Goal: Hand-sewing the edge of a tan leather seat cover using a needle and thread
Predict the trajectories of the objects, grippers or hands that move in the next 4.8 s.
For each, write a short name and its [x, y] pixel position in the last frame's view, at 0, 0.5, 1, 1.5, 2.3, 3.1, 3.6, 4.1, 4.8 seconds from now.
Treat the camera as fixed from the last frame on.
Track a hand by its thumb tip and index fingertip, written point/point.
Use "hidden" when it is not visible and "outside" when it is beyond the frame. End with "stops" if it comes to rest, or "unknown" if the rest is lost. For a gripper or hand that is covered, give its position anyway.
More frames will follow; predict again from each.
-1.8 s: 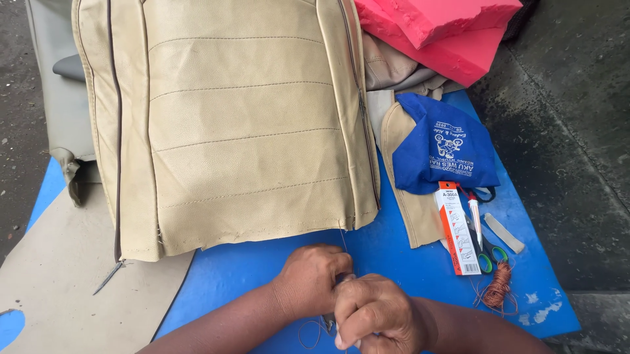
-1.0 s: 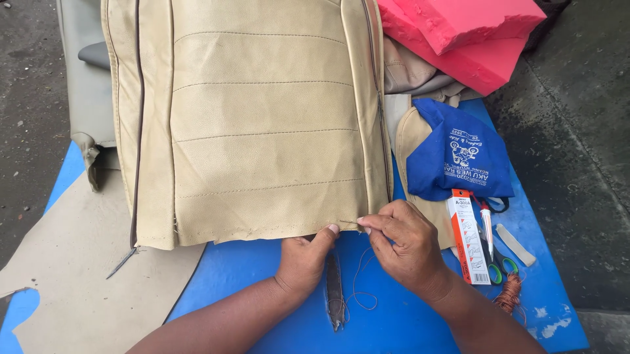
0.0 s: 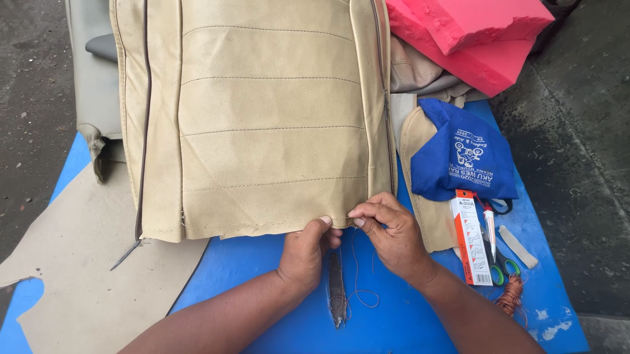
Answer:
sewing needle with thread: [348, 218] [342, 218] [331, 218] [322, 214] [337, 285] [332, 327] [356, 269] [341, 301] [352, 225]
left hand: [327, 220]/[337, 226] [329, 218]/[337, 224] [333, 219]/[339, 232] [330, 208]/[338, 220] [338, 214]/[346, 229] [325, 273]/[354, 264] [347, 315]/[353, 321] [320, 310]/[327, 319] [322, 229]/[315, 226]
right hand: [357, 217]/[351, 213] [350, 217]/[347, 214] [350, 218]/[348, 218] [330, 213]/[332, 212] [324, 310]/[330, 307] [330, 325]/[335, 325] [355, 275]/[363, 278] [344, 300]/[350, 310] [371, 230]/[359, 227]

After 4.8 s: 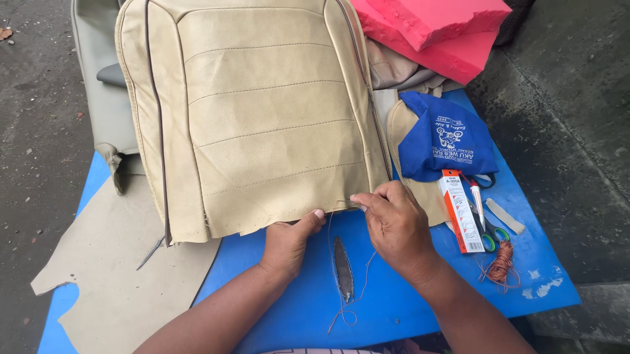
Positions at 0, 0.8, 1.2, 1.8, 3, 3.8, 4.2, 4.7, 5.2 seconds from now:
sewing needle with thread: [348, 202] [327, 204] [329, 203] [326, 202] [300, 202] [324, 237] [331, 333] [340, 246] [335, 237]
left hand: [322, 213]/[316, 212] [320, 214]/[317, 212] [308, 207]/[318, 210] [311, 205]/[321, 209] [314, 207]/[319, 209] [346, 285]/[353, 272] [318, 250]/[341, 243] [344, 300]/[337, 315] [317, 226]/[321, 235]
right hand: [365, 204]/[354, 202] [343, 201]/[336, 204] [338, 197]/[331, 199] [334, 194]/[327, 196] [291, 229]/[290, 226] [325, 240]/[329, 236] [336, 340]/[336, 335] [335, 255]/[342, 255] [339, 244]/[342, 241]

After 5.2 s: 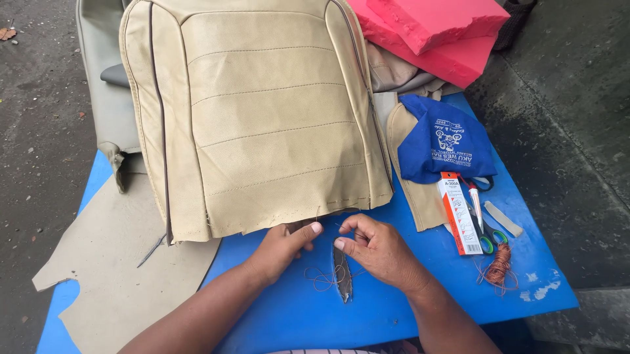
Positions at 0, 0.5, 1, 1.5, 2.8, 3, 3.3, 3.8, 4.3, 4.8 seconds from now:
sewing needle with thread: [338, 237] [318, 209] [310, 209] [311, 207] [280, 213] [273, 211] [214, 341] [292, 241] [290, 231] [306, 352]
left hand: [320, 226]/[324, 235] [306, 221]/[303, 224] [306, 222]/[304, 221] [292, 214]/[299, 217] [299, 213]/[301, 221] [292, 213]/[295, 224] [291, 213]/[306, 219] [292, 214]/[300, 212] [291, 207]/[316, 213] [286, 206]/[311, 212]
right hand: [341, 244]/[344, 241] [336, 209]/[328, 207] [333, 206]/[322, 207] [320, 202]/[312, 204] [292, 208]/[293, 205] [270, 217]/[277, 218] [233, 337]/[235, 344] [291, 241]/[297, 233] [292, 227]/[294, 231] outside

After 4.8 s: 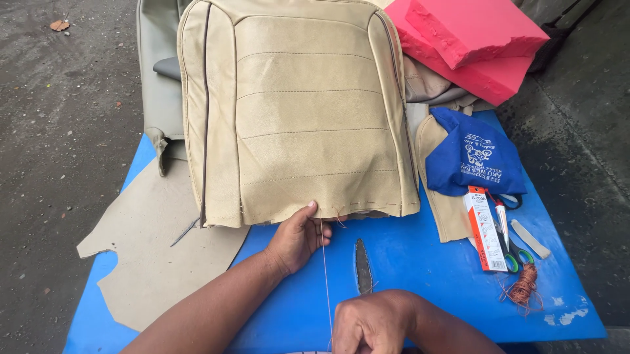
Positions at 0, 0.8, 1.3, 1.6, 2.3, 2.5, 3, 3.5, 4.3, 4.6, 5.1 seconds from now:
tan leather seat cover: [298, 110] [293, 116] [297, 113] [300, 110] [332, 98] [340, 100] [334, 94] [334, 97] [333, 100] stops
sewing needle with thread: [333, 339] [322, 228] [353, 290] [371, 234] [418, 220] [382, 188] [355, 189] [356, 186] [356, 186] [354, 186] [344, 189]
left hand: [315, 201]/[339, 209] [320, 204]/[349, 221] [318, 201]/[345, 205] [321, 203]/[328, 198] [354, 186]/[352, 187] [336, 195]/[342, 198] [345, 196]/[340, 196] [341, 196]/[340, 198] [333, 192]/[338, 195] [337, 190]/[344, 195] [339, 190]/[341, 195]
right hand: outside [317, 229]/[321, 227] [346, 295]/[350, 289] [402, 178]/[423, 166] [435, 164]/[442, 154] [387, 182]/[390, 168] [372, 193]/[361, 179] [378, 184]/[366, 184] [364, 181]/[356, 183] [363, 180]/[355, 182] [354, 188]/[355, 181]

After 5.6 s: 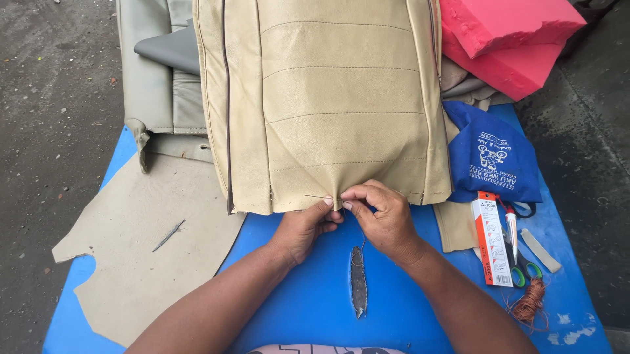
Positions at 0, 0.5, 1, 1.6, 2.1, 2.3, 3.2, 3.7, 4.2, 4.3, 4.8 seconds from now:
tan leather seat cover: [325, 102] [319, 97] [317, 97] [318, 96] [323, 95] [323, 95] [317, 96] stops
sewing needle with thread: [321, 197] [310, 203] [304, 279] [294, 313] [331, 328] [331, 276] [336, 212] [340, 203] [332, 204] stops
left hand: [332, 198]/[335, 204] [333, 199]/[333, 197] [320, 198]/[332, 195] [315, 195]/[332, 195] [335, 287]/[361, 261] [330, 310]/[345, 303] [351, 255]/[350, 268] [316, 207]/[314, 217] stops
right hand: [347, 196]/[346, 193] [309, 207]/[310, 206] [295, 303]/[294, 288] [297, 294]/[304, 298] outside/[335, 339] [328, 299]/[338, 294] [339, 202]/[334, 199] [341, 207]/[342, 197] [354, 203]/[342, 199] stops

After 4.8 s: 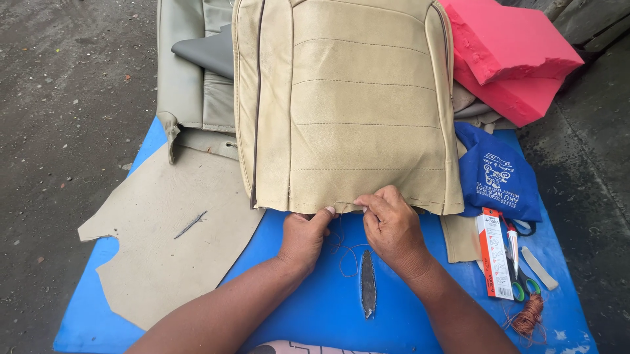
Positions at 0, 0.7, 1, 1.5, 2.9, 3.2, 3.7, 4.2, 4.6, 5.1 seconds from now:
sewing needle with thread: [348, 204] [344, 203] [343, 201] [328, 197] [318, 348] [330, 226] [298, 327] outside [364, 208] [327, 206]
left hand: [332, 212]/[332, 214] [322, 205]/[324, 217] [325, 200]/[326, 209] [330, 200]/[331, 205] [322, 205]/[328, 199] [319, 198]/[326, 199] [320, 199]/[324, 193] [321, 198]/[326, 194] [324, 204]/[321, 204] [313, 209]/[316, 215]
right hand: [369, 204]/[358, 203] [352, 198]/[345, 201] [352, 195]/[345, 198] [344, 200]/[345, 194] [330, 350]/[324, 349] [333, 225]/[335, 222] [299, 297]/[304, 302] outside [369, 231]/[359, 231] [353, 210]/[344, 209]

